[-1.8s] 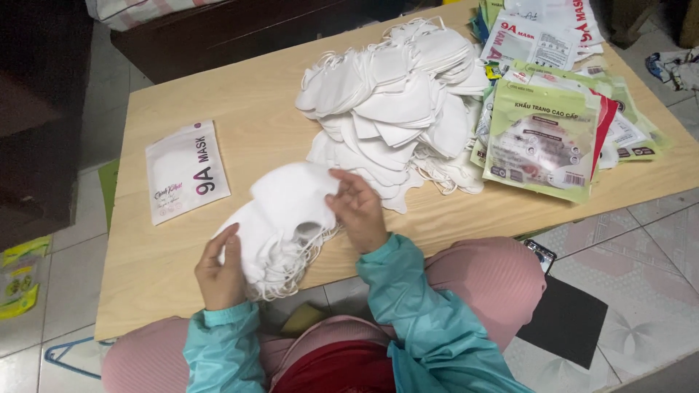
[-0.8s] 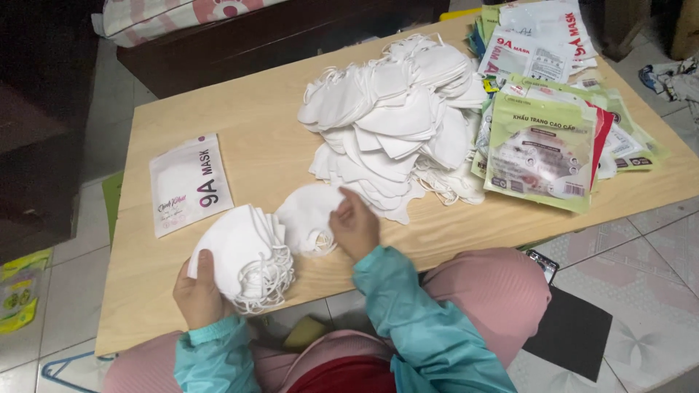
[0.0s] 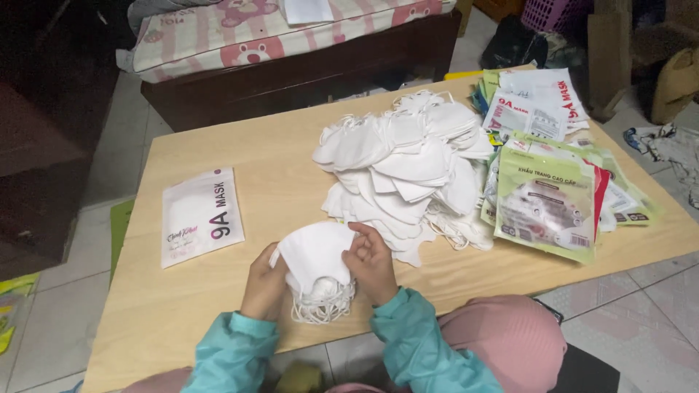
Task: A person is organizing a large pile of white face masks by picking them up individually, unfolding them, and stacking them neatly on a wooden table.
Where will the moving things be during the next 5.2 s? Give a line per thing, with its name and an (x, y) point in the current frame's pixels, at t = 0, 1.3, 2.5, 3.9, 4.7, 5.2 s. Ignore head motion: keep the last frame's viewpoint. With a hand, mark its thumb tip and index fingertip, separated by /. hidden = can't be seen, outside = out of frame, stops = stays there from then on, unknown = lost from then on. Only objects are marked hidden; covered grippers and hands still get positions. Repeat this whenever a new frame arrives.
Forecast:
bundle of white face masks: hidden (248, 255) (286, 265) (258, 268) (262, 265) (266, 265)
white face mask: hidden hidden hidden (305, 254) (313, 251) (321, 248)
left hand: (288, 252)/(295, 244) (227, 257)/(228, 237) (263, 261)/(265, 247) (255, 259)/(256, 248) (252, 257)/(252, 256) (265, 263)/(265, 259)
right hand: (346, 255)/(351, 225) (334, 260)/(346, 228) (324, 255)/(324, 248) (332, 240)/(332, 227) (335, 232)/(339, 221) (344, 219)/(343, 218)

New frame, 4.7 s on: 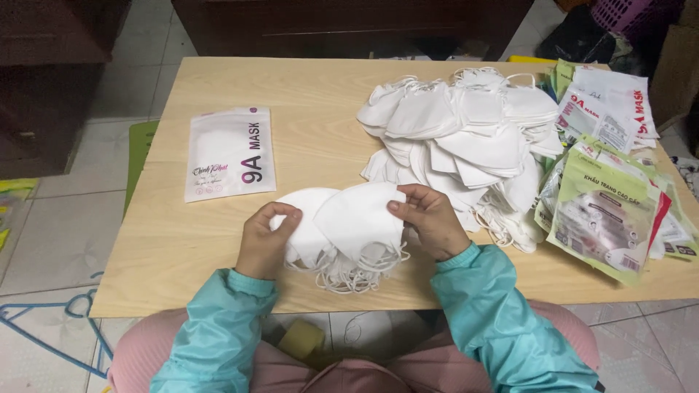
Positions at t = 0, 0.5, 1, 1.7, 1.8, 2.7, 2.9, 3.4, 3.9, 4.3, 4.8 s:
bundle of white face masks: (304, 222) (307, 222) (305, 207) (306, 213) (307, 212) (330, 225) (329, 227) (301, 212) (300, 211) (331, 226) (303, 216)
white face mask: (360, 218) (367, 217) (408, 182) (386, 210) (386, 211) hidden hidden hidden hidden hidden hidden
left hand: (295, 211)/(293, 210) (307, 221)/(306, 216) (288, 212)/(292, 198) (288, 213)/(276, 185) (289, 215)/(288, 198) (302, 220)/(315, 208) (311, 225)/(312, 209) (280, 210)/(281, 198) (277, 211)/(282, 200) (320, 230)/(312, 213) (278, 210)/(272, 204)
right hand: (390, 204)/(393, 193) (399, 192)/(396, 190) (456, 171)/(450, 169) (402, 207)/(414, 177) (400, 214)/(411, 174) (366, 218)/(366, 216) (368, 217)/(367, 211) (379, 231)/(387, 218) (385, 213)/(390, 203) (353, 233)/(359, 219) (378, 234)/(391, 206)

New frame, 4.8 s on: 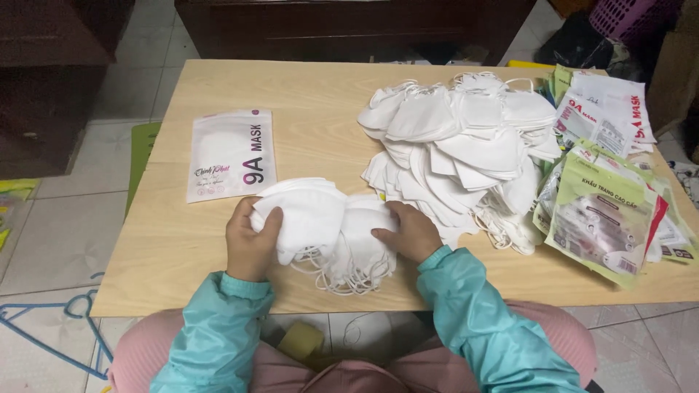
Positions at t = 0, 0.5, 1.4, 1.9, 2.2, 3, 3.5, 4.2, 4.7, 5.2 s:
bundle of white face masks: (303, 216) (296, 215) (294, 214) (331, 234) (301, 221) (326, 234) (291, 216) (289, 215) (298, 227) (293, 216)
left hand: (279, 210)/(273, 204) (276, 213)/(281, 200) (273, 213)/(280, 200) (318, 226)/(315, 219) (278, 211)/(275, 207) (315, 226)/(308, 212) (265, 206)/(261, 199) (264, 205)/(259, 195) (288, 212)/(288, 204) (264, 205)/(259, 198)
right hand: (377, 234)/(390, 207) (377, 234)/(388, 211) (385, 208)/(392, 204) (349, 240)/(354, 229) (380, 233)/(392, 210) (371, 220)/(373, 214) (368, 244)/(376, 221) (362, 246)/(368, 236) (376, 217)/(385, 197) (363, 246)/(369, 217)

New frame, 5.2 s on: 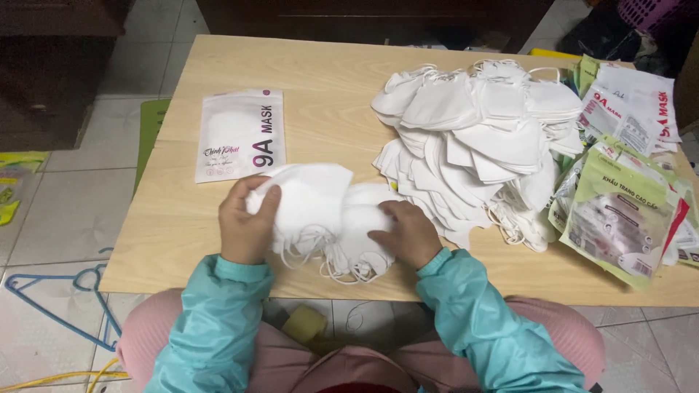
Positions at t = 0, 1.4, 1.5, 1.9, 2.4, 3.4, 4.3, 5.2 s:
bundle of white face masks: (305, 203) (307, 210) (308, 210) (303, 204) (346, 235) (344, 250) (360, 259) (364, 292)
white face mask: hidden (372, 215) (372, 215) (391, 205) (354, 240) hidden hidden hidden
left hand: (276, 190)/(272, 182) (279, 194)/(286, 184) (279, 193)/(286, 184) (278, 194)/(284, 184) (330, 214)/(325, 201) (317, 223)/(310, 211) (369, 280)/(334, 230) (376, 307)/(362, 248)
right hand: (373, 237)/(381, 207) (379, 229)/(387, 216) (380, 227)/(388, 216) (407, 196)/(419, 185) (364, 232)/(381, 199) (361, 272)/(384, 221) (363, 279)/(368, 249) (358, 299)/(365, 271)

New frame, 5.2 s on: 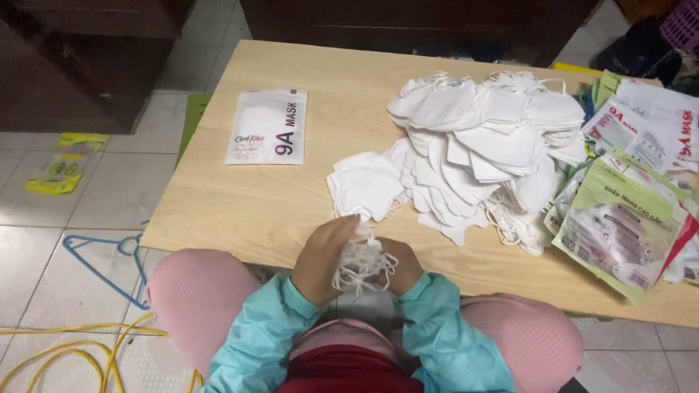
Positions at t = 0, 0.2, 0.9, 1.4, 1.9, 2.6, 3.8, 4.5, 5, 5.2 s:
bundle of white face masks: (362, 262) (359, 260) (339, 237) stops
left hand: (370, 274)/(360, 218) (360, 270)/(355, 241) (328, 230)/(333, 220) (321, 230)/(331, 222) stops
right hand: (358, 270)/(367, 248) (361, 276)/(368, 244) (371, 242)/(366, 231) (371, 238)/(370, 220) (368, 242)/(367, 227) (359, 251)/(359, 232) (361, 244)/(365, 212) (363, 244)/(360, 223) (358, 244)/(356, 223) (353, 247)/(354, 223)

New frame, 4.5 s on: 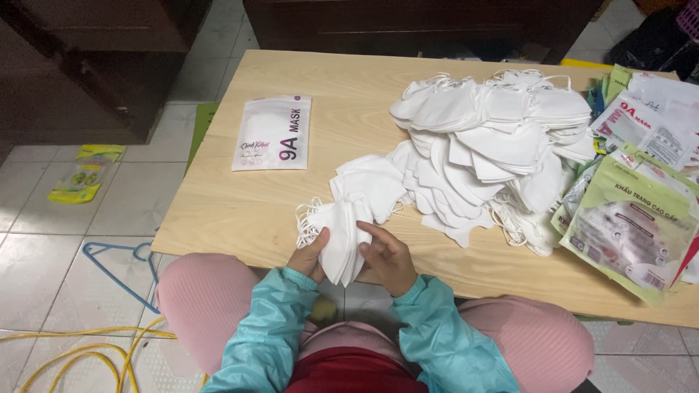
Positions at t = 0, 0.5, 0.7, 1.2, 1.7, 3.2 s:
right hand: (365, 247)/(363, 226) (360, 247)/(358, 226) (356, 250)/(357, 226) (360, 245)/(359, 226) (363, 243)/(369, 212) (363, 245)/(360, 218)

